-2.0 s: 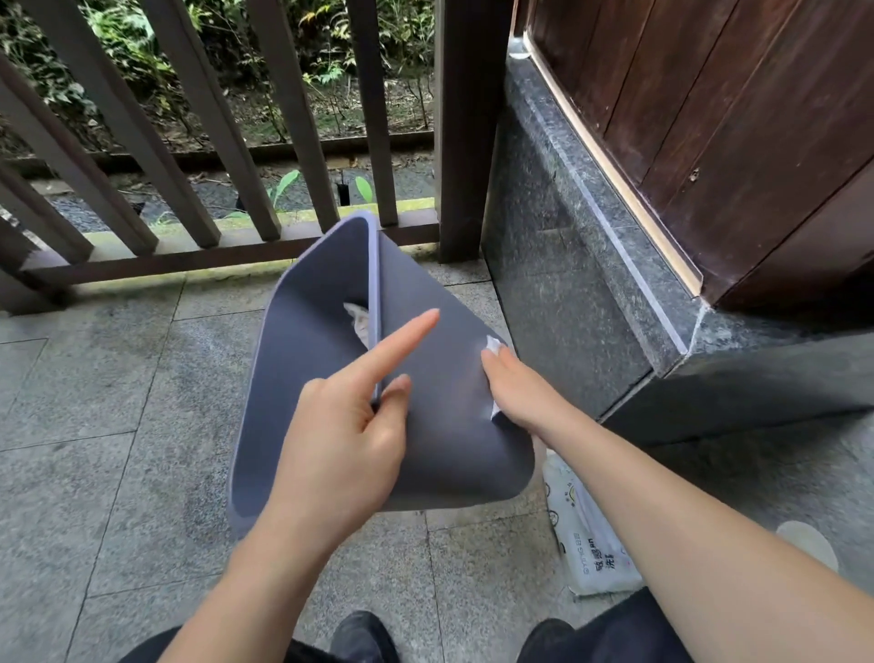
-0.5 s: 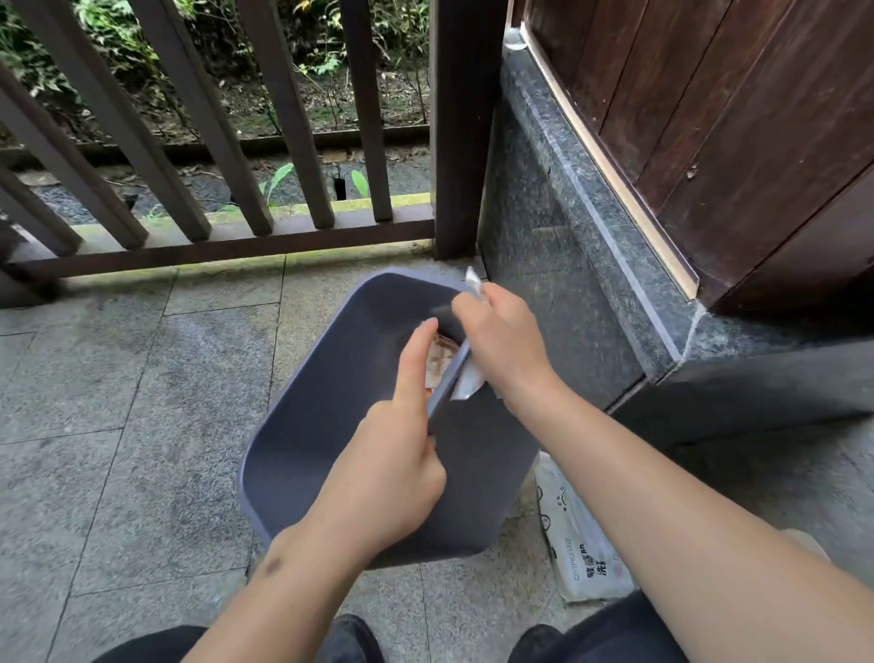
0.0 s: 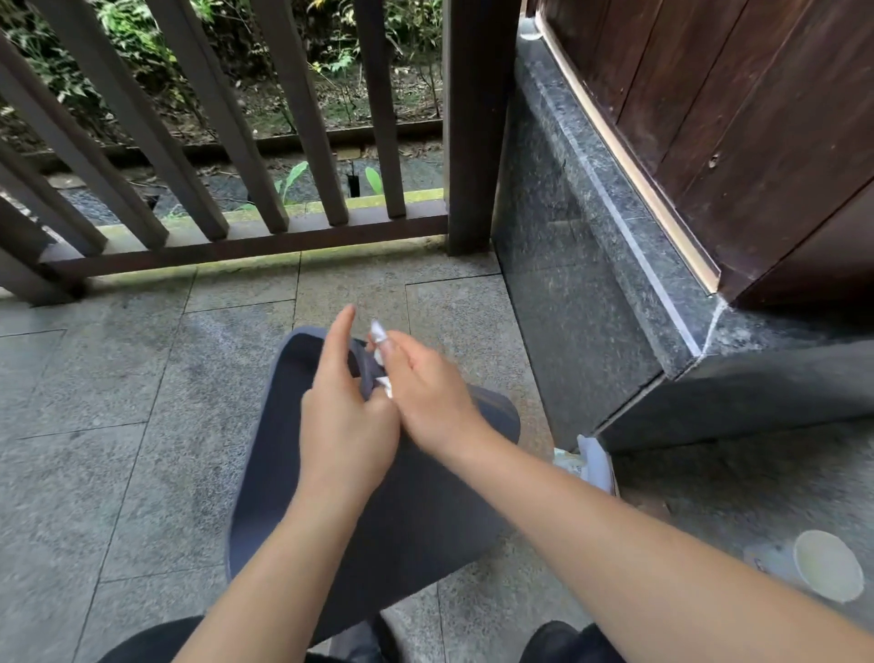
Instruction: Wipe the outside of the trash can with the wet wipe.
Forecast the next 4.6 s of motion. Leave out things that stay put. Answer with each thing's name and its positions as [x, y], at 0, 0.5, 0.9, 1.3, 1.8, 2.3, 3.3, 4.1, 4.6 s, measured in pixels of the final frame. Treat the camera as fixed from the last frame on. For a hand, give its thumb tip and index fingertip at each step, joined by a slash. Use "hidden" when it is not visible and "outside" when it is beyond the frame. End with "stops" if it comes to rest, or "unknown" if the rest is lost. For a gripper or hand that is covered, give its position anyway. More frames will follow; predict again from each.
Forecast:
gray-purple plastic trash can: [382, 485] [396, 470] [360, 437] [352, 447] [314, 409] [391, 353] [381, 412] [335, 378] [323, 379]
white wet wipe: [381, 358] [449, 355] [482, 336] [478, 338] [408, 334] [580, 259] [528, 305] [466, 320] [451, 320]
left hand: [379, 388]/[354, 297] [330, 340]/[311, 312] [263, 314]/[235, 258] [245, 335]/[198, 289] [311, 348]/[268, 264] [267, 340]/[229, 255] [218, 352]/[207, 300] [289, 346]/[229, 260] [293, 349]/[240, 264]
right hand: [383, 341]/[362, 356] [460, 345]/[451, 379] [493, 318]/[481, 350] [488, 319]/[482, 351] [428, 333]/[411, 328] [622, 241]/[594, 209] [515, 346]/[539, 272] [479, 335]/[460, 300] [477, 355]/[443, 308]

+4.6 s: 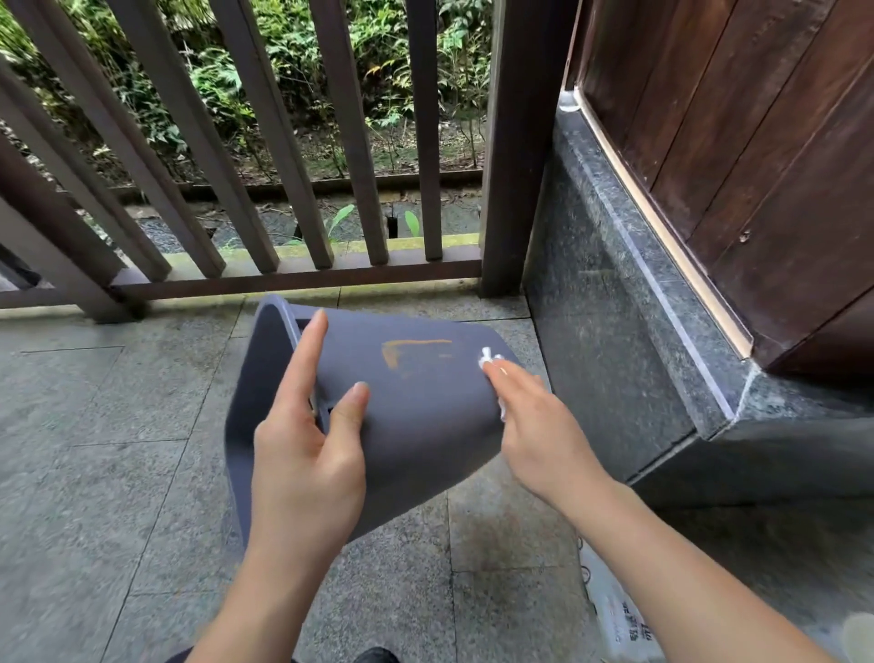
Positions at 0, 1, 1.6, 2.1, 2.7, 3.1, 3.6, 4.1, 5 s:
gray-purple plastic trash can: [382, 417] [394, 431] [415, 458] [460, 467] [427, 462] [406, 453] [407, 450] [405, 441] [413, 432]
white wet wipe: [490, 366] [460, 356] [399, 381] [430, 414] [503, 371] [390, 372] [514, 379] [417, 376] [501, 375]
left hand: [359, 389]/[322, 313] [388, 414]/[376, 336] [408, 421]/[386, 332] [427, 410]/[398, 331] [416, 415]/[390, 328] [404, 401]/[382, 319] [388, 398]/[363, 322] [424, 405]/[432, 325] [412, 390]/[419, 341]
right hand: [513, 402]/[484, 355] [500, 418]/[453, 358] [458, 446]/[392, 389] [474, 455]/[415, 394] [520, 422]/[498, 359] [425, 432]/[389, 370] [530, 396]/[511, 384] [439, 403]/[413, 355] [517, 408]/[486, 373]

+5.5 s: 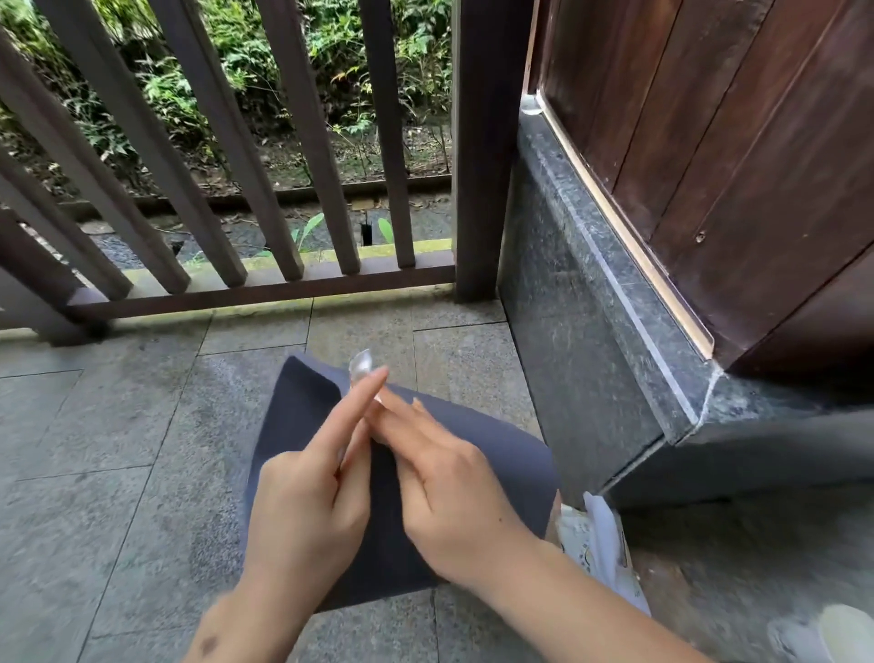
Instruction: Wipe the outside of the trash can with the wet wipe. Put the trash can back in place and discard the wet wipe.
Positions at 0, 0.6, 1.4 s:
gray-purple plastic trash can: [389, 478] [405, 490] [460, 345]
white wet wipe: [362, 368] [540, 383] [568, 375]
left hand: [362, 431]/[376, 365] [390, 431]/[430, 400] [486, 427]/[511, 417]
right hand: [399, 446]/[355, 387] [560, 387]/[529, 369] [582, 387]/[565, 367]

